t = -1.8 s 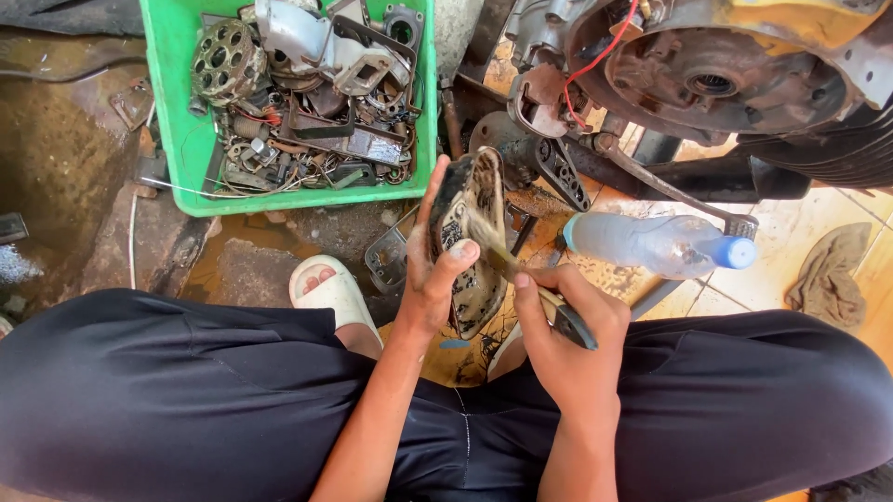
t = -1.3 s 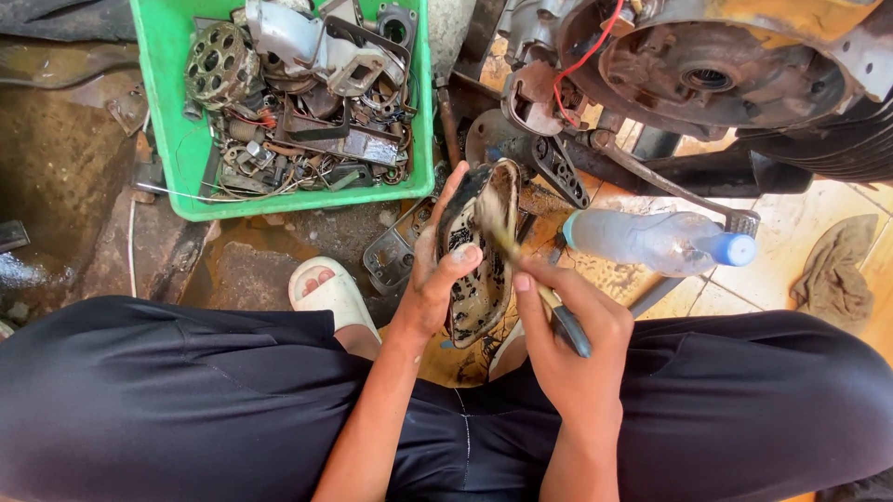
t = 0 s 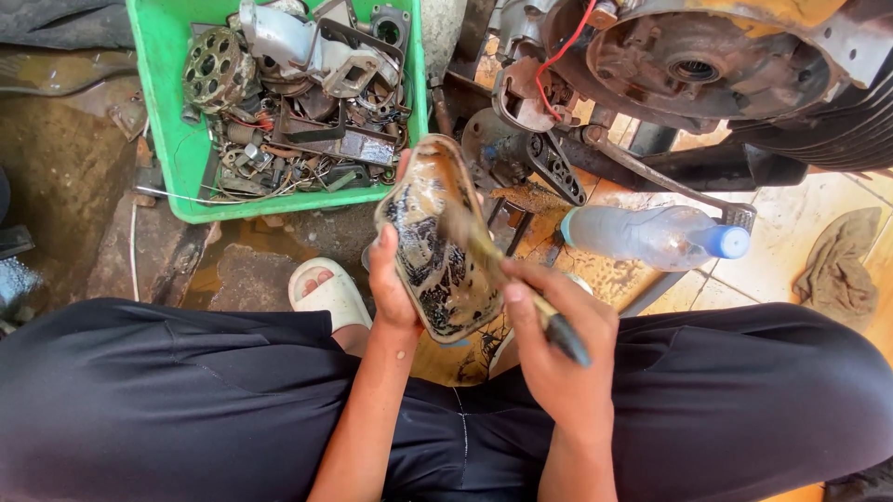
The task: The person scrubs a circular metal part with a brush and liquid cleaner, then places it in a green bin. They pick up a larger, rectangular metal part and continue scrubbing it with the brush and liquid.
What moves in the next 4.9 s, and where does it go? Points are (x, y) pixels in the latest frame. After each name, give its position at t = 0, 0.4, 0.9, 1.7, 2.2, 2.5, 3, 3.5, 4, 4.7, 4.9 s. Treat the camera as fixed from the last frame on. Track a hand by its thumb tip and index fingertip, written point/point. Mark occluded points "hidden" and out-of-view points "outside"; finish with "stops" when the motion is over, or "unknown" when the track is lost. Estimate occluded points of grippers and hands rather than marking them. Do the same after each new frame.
oblong black metal cover: (438, 241) (440, 242) (425, 235) (418, 235) (424, 237) (432, 241) (446, 249) (460, 254) (456, 245) stops
paintbrush with black-tipped wooden handle: (516, 284) (506, 333) (514, 299) (508, 320) (494, 329) (483, 323) (493, 292) (524, 280) (519, 300) (484, 287) (503, 270)
left hand: (385, 228)/(417, 187) (398, 234)/(411, 154) (393, 247)/(407, 229) (389, 263)/(398, 267) (391, 253)/(403, 230) (393, 250)/(416, 240) (417, 254)/(437, 232) (426, 257)/(432, 254) (422, 251)/(447, 267) (453, 256)/(472, 231) (455, 253)/(456, 188)
right hand: (509, 291)/(496, 287) (499, 313)/(484, 315) (512, 292)/(508, 310) (503, 293)/(510, 337) (473, 317)/(467, 306) (479, 312)/(472, 310) (482, 308)/(481, 292) (505, 297)/(497, 297) (503, 305)/(497, 301) (484, 294)/(483, 285) (493, 287)/(497, 273)

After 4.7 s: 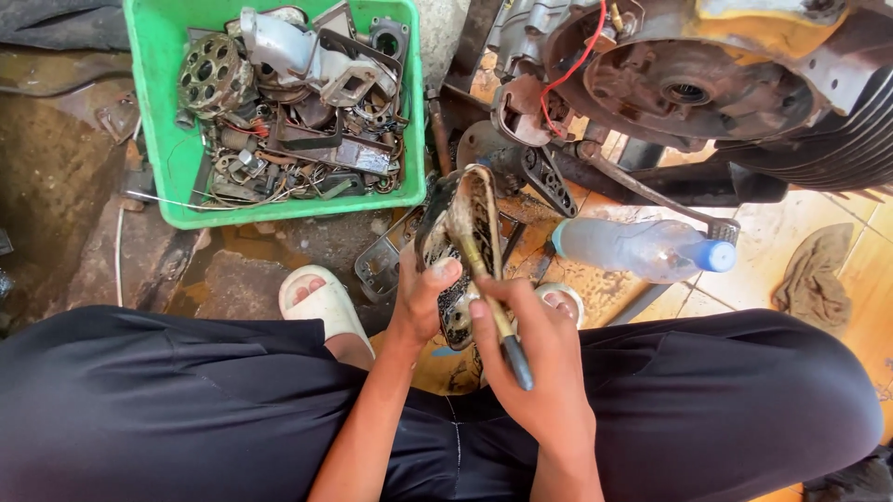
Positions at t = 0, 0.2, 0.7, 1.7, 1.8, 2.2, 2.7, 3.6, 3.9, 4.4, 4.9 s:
oblong black metal cover: (462, 252) (456, 251) (461, 251) (471, 265) (470, 263) (469, 265) (451, 259) (438, 254) (439, 240) (421, 232) (438, 243)
paintbrush with black-tipped wooden handle: (490, 296) (509, 279) (519, 283) (539, 262) (514, 285) (540, 292) (539, 298) (536, 316) (505, 313) (489, 268) (549, 286)
left hand: (458, 265)/(475, 240) (460, 262)/(461, 198) (472, 254)/(447, 176) (460, 237)/(466, 209) (442, 235)/(460, 214) (441, 238)/(496, 214) (390, 218)/(456, 209) (421, 240)/(390, 236) (382, 213)/(390, 217) (353, 220)/(402, 198) (388, 216)/(429, 252)
right hand: (491, 303)/(488, 294) (500, 296)/(503, 282) (514, 283)/(506, 286) (540, 266)/(522, 252) (526, 272)/(502, 266) (536, 287)/(514, 284) (560, 296)/(534, 295) (548, 313)/(532, 313) (504, 306)/(497, 323) (489, 294)/(484, 265) (556, 289)/(532, 282)

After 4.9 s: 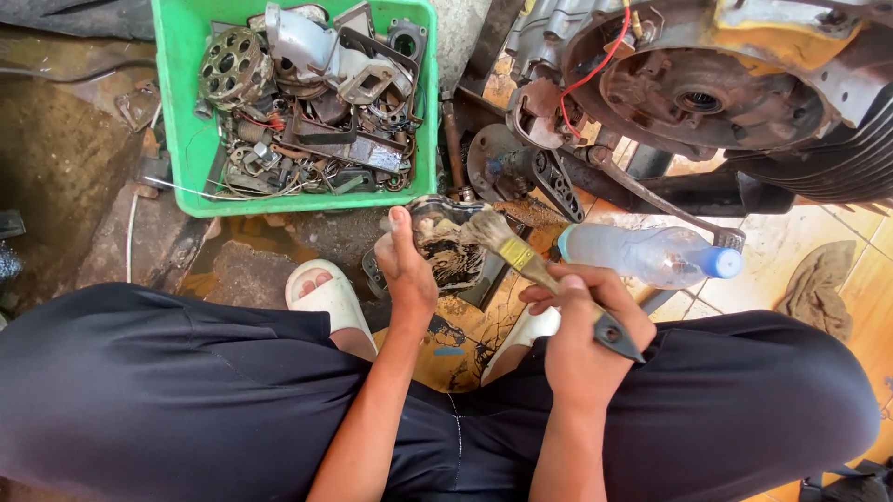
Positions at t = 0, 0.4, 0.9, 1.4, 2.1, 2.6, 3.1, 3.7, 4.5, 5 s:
oblong black metal cover: (446, 241) (458, 250) (457, 244) (451, 244) (457, 233) (442, 240) (416, 231) (416, 239) (405, 238) (412, 234)
paintbrush with black-tipped wooden handle: (555, 284) (555, 288) (533, 290) (557, 283) (510, 288) (481, 286) (495, 297) (523, 322) (516, 334) (507, 357)
left hand: (399, 212)/(436, 250) (427, 228)/(444, 267) (426, 214)/(447, 248) (404, 227)/(436, 257) (429, 215)/(446, 217) (410, 201)/(423, 193) (368, 213)/(389, 195) (339, 232)/(359, 218) (333, 238)/(365, 217) (346, 235)/(381, 210)
right hand: (562, 287)/(539, 280) (583, 283)/(558, 282) (561, 287)/(536, 289) (583, 278)/(559, 277) (521, 277)/(501, 274) (478, 285)/(468, 285) (497, 289)/(484, 292) (517, 307)/(505, 326) (527, 345)/(509, 335) (516, 363)/(516, 355)

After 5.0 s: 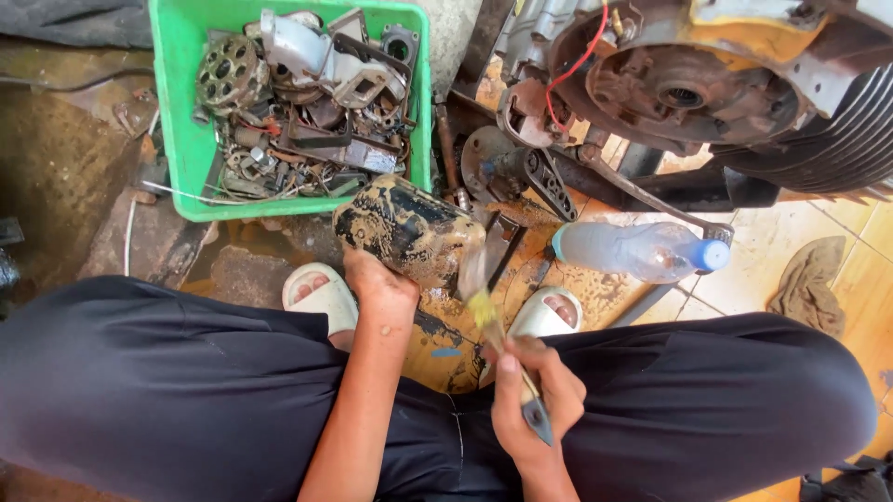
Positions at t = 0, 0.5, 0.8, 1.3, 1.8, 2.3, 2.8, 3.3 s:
oblong black metal cover: (409, 230) (442, 221) (408, 217) (435, 202) (432, 209) (428, 215) (420, 211) (463, 213)
paintbrush with black-tipped wooden handle: (502, 346) (525, 356) (499, 334) (530, 262) (528, 270) (566, 268) (527, 229) (559, 183)
left hand: (344, 230)/(379, 207) (361, 213)/(422, 187) (345, 200)/(375, 205) (383, 172)/(403, 177) (374, 158)/(398, 174) (398, 175)/(437, 172) (401, 174)/(444, 171) (425, 177)/(430, 171)
right hand: (511, 352)/(511, 345) (513, 332)/(515, 312) (484, 320)/(488, 315) (522, 246)/(512, 250) (517, 253)/(509, 258) (573, 239)/(564, 264) (545, 222)/(527, 226) (549, 152)/(553, 181)

